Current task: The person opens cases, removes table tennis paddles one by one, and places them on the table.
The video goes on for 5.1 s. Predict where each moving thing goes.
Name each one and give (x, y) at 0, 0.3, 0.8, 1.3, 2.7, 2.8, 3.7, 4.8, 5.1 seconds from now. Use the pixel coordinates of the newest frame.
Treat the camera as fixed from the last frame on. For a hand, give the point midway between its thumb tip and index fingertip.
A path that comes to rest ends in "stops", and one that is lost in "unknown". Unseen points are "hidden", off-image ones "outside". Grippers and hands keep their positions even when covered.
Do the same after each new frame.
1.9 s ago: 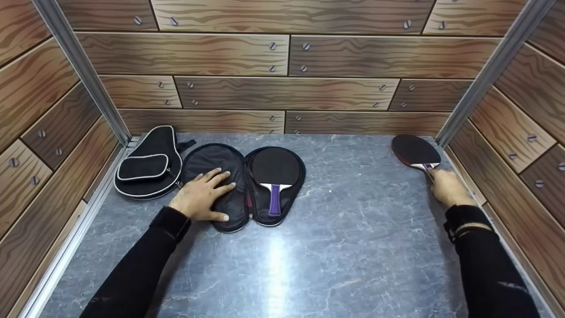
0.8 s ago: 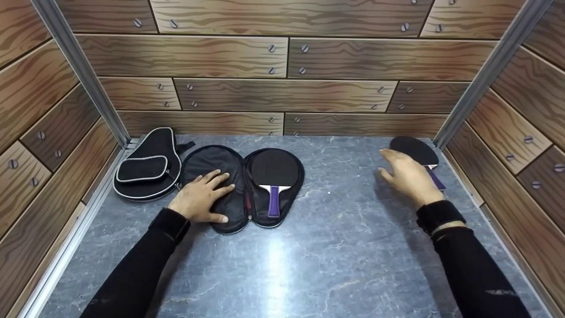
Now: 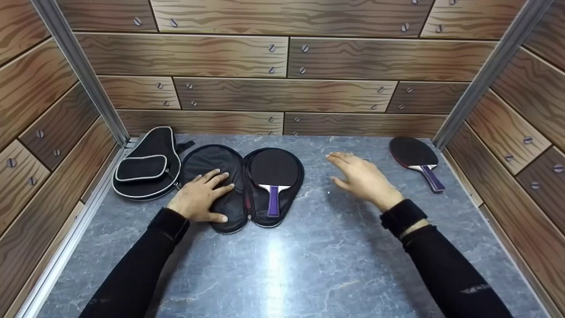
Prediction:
black table tennis paddle with purple handle: (275, 175) (275, 175) (275, 175) (275, 175) (274, 172) (274, 171) (277, 162) (283, 155) (290, 152)
right hand: (336, 172) (322, 177) (301, 190) (290, 200) (281, 214) (284, 212) (291, 191) (316, 164) (324, 160)

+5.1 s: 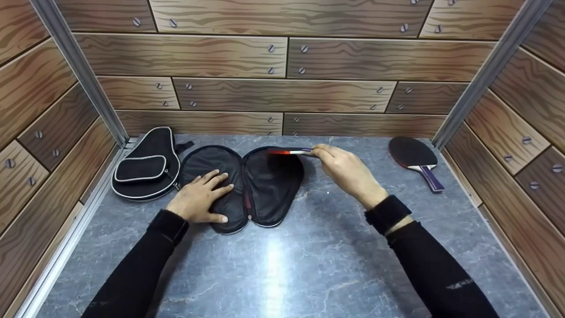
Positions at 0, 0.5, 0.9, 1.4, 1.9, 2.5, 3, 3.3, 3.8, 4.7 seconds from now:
black table tennis paddle with purple handle: (290, 152) (313, 145) (331, 142) (349, 143) (360, 145) (368, 149) (368, 152) stops
right hand: (323, 160) (342, 155) (359, 151) (376, 152) (387, 157) (387, 169) (383, 182) (384, 186) (386, 188) (333, 183)

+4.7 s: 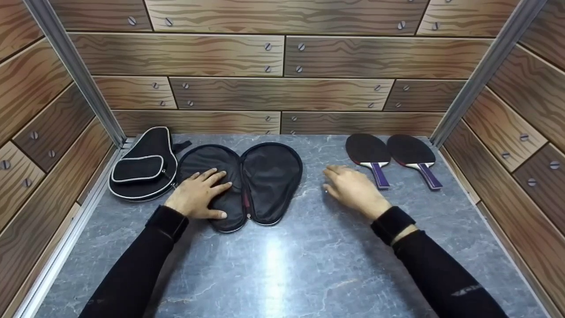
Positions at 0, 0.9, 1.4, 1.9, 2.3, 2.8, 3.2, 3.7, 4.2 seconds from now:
red paddle case with black lining: (242, 185) (242, 185) (243, 185) (243, 183) (245, 181) (255, 183) (262, 184) (264, 183) (271, 184)
left hand: (239, 202) (227, 178) (214, 162) (216, 153) (223, 140) (234, 134) (244, 141) (261, 160) (272, 165)
right hand: (331, 181) (292, 204) (289, 214) (290, 215) (292, 219) (295, 223) (295, 224) (296, 224) (303, 222)

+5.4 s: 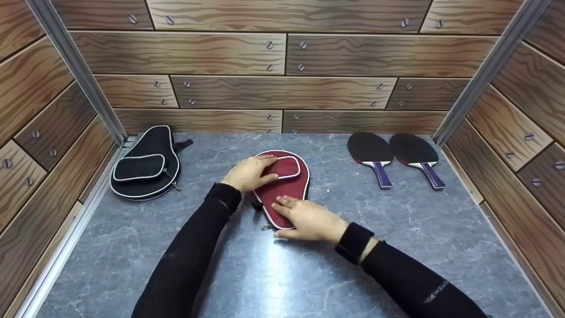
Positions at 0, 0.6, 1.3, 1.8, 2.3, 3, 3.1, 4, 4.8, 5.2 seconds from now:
red paddle case with black lining: (282, 185) (298, 173) (321, 161) stops
black paddle case with white trim: (147, 165) (147, 165) (147, 165) (147, 165) (147, 165) (152, 165) (153, 165) (170, 169) (196, 175) (205, 177)
left hand: (287, 172) (282, 174) (271, 171) (245, 160) (200, 161) (159, 171) (160, 172) (182, 177) (212, 179) (223, 182)
right hand: (284, 221) (303, 204) (324, 190) (326, 190) (327, 189) (324, 191) (323, 191) (319, 192) (308, 199) (304, 202)

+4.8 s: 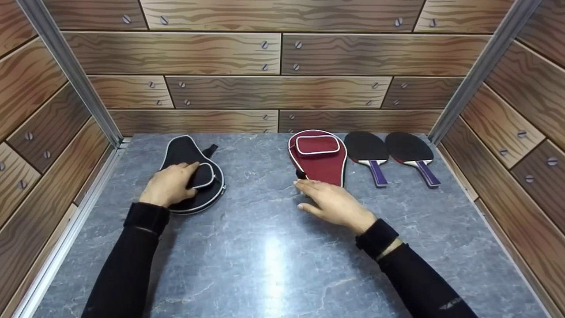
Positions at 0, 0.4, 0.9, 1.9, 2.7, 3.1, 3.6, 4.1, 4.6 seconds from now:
black paddle case with white trim: (192, 176) (201, 178) (213, 182) (239, 195) (245, 198) (244, 193) (243, 192) (249, 199) (252, 201)
left hand: (208, 180) (219, 183) (231, 186) (256, 191) (259, 193) (259, 189) (262, 189) (271, 195) (266, 206)
right hand: (305, 198) (300, 201) (292, 204) (288, 205) (296, 207) (290, 218) (287, 220) (303, 206) (306, 203)

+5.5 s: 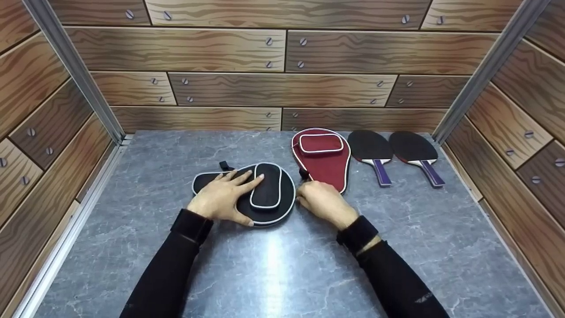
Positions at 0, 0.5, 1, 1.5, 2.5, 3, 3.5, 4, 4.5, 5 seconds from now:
black paddle case with white trim: (252, 193) (247, 187) (251, 186) (258, 187) (259, 194) (259, 192) (260, 198) (261, 203) (257, 203) (256, 199)
left hand: (267, 204) (266, 197) (256, 194) (261, 209) (262, 213) (263, 208) (272, 216) (274, 226) (277, 222) (275, 214)
right hand: (307, 205) (294, 219) (298, 211) (309, 201) (310, 206) (290, 219) (297, 211) stops

